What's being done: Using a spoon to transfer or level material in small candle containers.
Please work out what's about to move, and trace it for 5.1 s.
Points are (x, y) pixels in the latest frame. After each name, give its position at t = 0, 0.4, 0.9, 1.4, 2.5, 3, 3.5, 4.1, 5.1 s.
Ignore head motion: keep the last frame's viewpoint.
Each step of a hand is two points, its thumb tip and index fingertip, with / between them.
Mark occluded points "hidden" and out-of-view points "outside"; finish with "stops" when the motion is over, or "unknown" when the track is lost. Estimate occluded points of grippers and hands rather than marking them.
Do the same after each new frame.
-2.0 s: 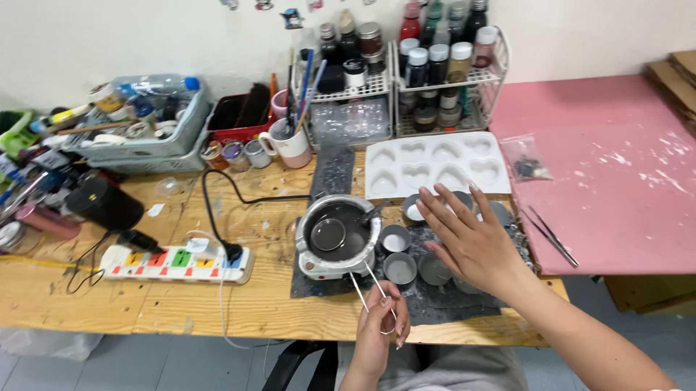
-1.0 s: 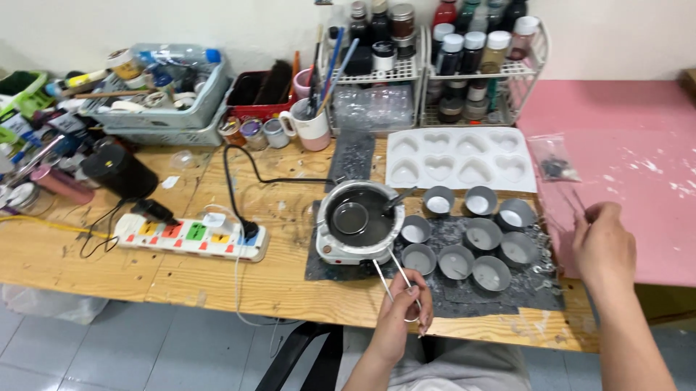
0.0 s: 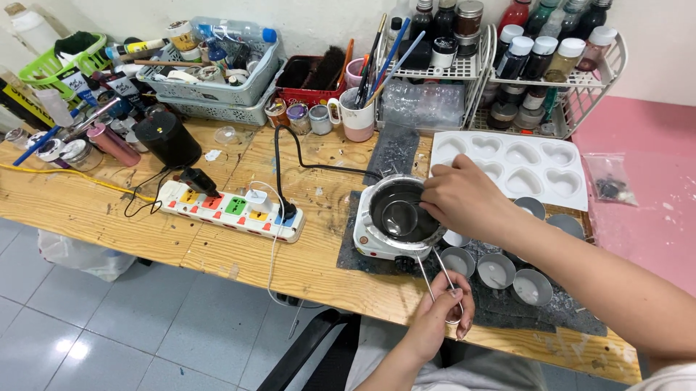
black tweezers: (540, 217) (463, 212) (512, 218) (523, 219) (529, 215) (531, 218) (545, 219) (542, 222) (542, 225)
small shiny candle tin: (399, 216) (420, 217) (432, 218) (440, 220) (444, 219) stops
right hand: (424, 209)/(435, 206) (459, 223)/(463, 217) (480, 231)/(479, 220) (485, 233)/(486, 221) stops

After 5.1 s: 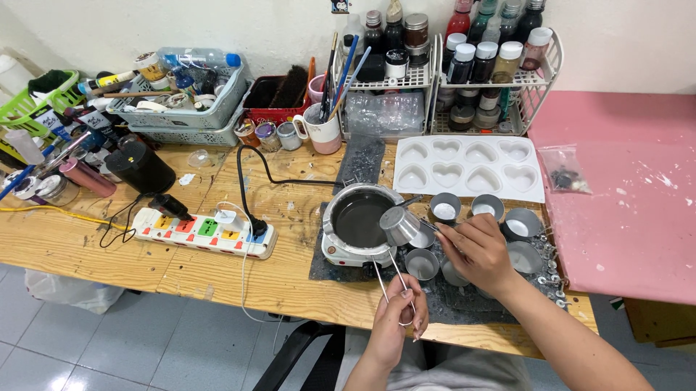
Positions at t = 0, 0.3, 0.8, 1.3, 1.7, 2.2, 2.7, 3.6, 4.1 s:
black tweezers: (428, 225) (429, 225) (428, 228) (413, 222) (399, 185) (479, 177) (488, 209) (486, 171) hidden
small shiny candle tin: (399, 225) (399, 225) (399, 229) (385, 228) (381, 197) (455, 195) (451, 240) stops
small grey candle tin with wax residue: hidden hidden hidden hidden (489, 239) (489, 239) (489, 239) (450, 196) (361, 222)
left hand: (408, 290)/(417, 293) (408, 290)/(417, 293) (408, 292)/(417, 294) (401, 296)/(409, 297) (393, 296)/(401, 299) (382, 292)/(395, 298) stops
right hand: (439, 235)/(439, 223) (439, 235)/(439, 224) (440, 238)/(438, 228) (426, 235)/(423, 223) (410, 192)/(420, 188) (486, 183)/(491, 180) (485, 220)/(488, 216) (487, 181)/(491, 169) (381, 215)/(391, 203)

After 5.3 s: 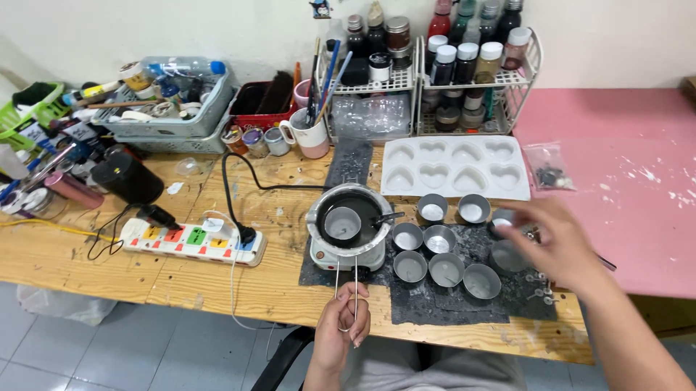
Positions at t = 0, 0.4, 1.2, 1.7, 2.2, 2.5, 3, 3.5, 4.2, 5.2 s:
metal spoon: (387, 217) (377, 216) (372, 197) (397, 192) (403, 187) (408, 197) (401, 200) (393, 213) (403, 207) (390, 206)
left hand: (342, 291)/(365, 297) (339, 291)/(363, 298) (332, 290)/(359, 299) (329, 288)/(358, 298) (333, 288)/(361, 296) (333, 287)/(361, 296) (338, 288)/(368, 292) (346, 288)/(376, 290) (351, 288)/(380, 290) (339, 289)/(367, 293)
right hand: (502, 236)/(502, 207) (380, 219)/(373, 213) (421, 213)/(405, 201) (454, 197)/(443, 194) (458, 198)/(448, 193) (465, 212)/(455, 206) (453, 226)/(444, 215) (446, 235)/(435, 223) (455, 234)/(446, 224) (453, 209)/(440, 205)

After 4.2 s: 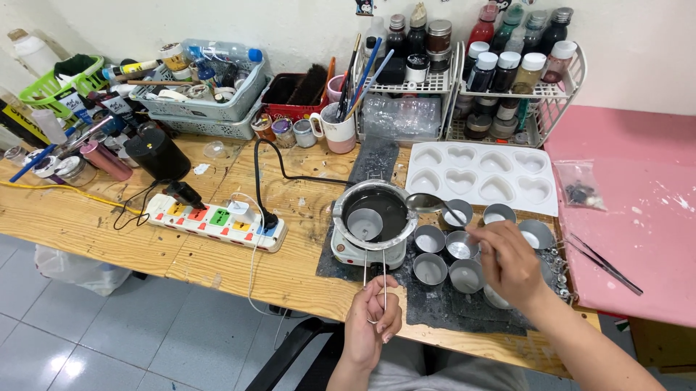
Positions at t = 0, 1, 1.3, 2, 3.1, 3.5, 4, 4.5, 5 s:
metal spoon: (439, 203) (424, 202) (433, 185) (434, 182) (405, 197) (402, 210) (402, 209) (427, 191) (418, 208)
left hand: (368, 282)/(397, 288) (356, 282)/(383, 289) (355, 283)/(383, 289) (361, 283)/(388, 289) (403, 277)/(421, 286) (409, 277)/(426, 284) stops
right hand: (479, 239)/(471, 228) (479, 214)/(466, 209) (485, 200)/(472, 194) (482, 198)/(469, 192) (448, 219)/(417, 203) (432, 228)/(416, 211) (430, 228)/(419, 213) (460, 211)/(451, 200) (455, 231)/(441, 216)

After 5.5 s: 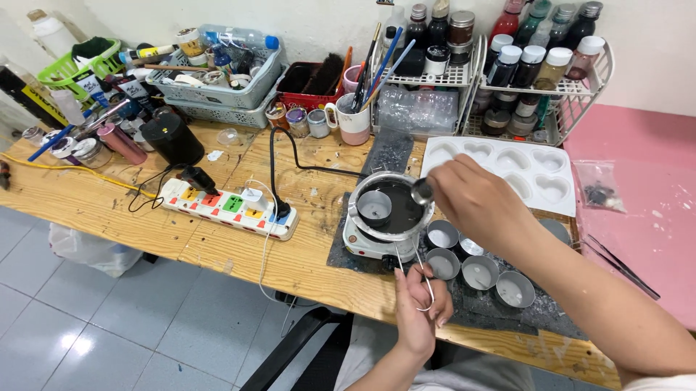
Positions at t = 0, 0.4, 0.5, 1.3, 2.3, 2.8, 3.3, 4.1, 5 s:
metal spoon: (423, 190) hidden hidden hidden (375, 190) (388, 155) (379, 178) (384, 166) (410, 154)
left hand: (396, 270)/(431, 279) (420, 269)/(450, 272) (421, 269)/(451, 269) (415, 270)/(444, 277) (338, 249)/(352, 246) (329, 230)/(343, 231) stops
right hand: (435, 189)/(438, 181) (404, 169)/(404, 162) (393, 166)/(394, 160) (380, 160)/(388, 157) (376, 182)/(376, 174) (409, 151)/(404, 147) (416, 191)/(408, 186) (421, 178)/(414, 173) (462, 160)/(450, 159)

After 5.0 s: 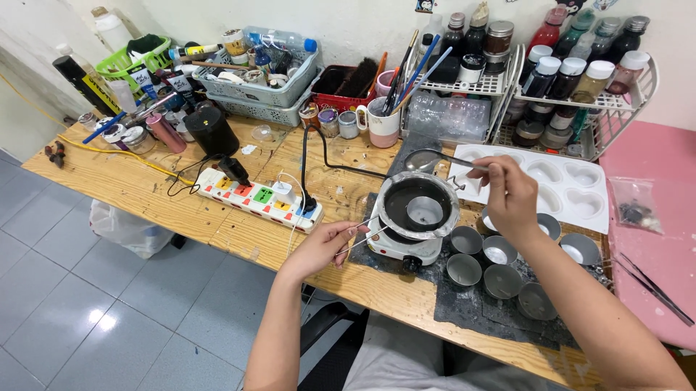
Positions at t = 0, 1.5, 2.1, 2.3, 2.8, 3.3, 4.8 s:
metal spoon: (437, 156) (412, 178) (408, 175) (410, 177) (409, 178) (408, 198) (413, 175)
left hand: (355, 230)/(369, 232) (365, 244)/(380, 241) stops
right hand: (490, 165)/(478, 164) (444, 206)/(435, 194) (436, 202)/(429, 191) (441, 200)/(434, 190) (440, 200)/(432, 191) (430, 200)/(429, 197) (462, 182)/(449, 179)

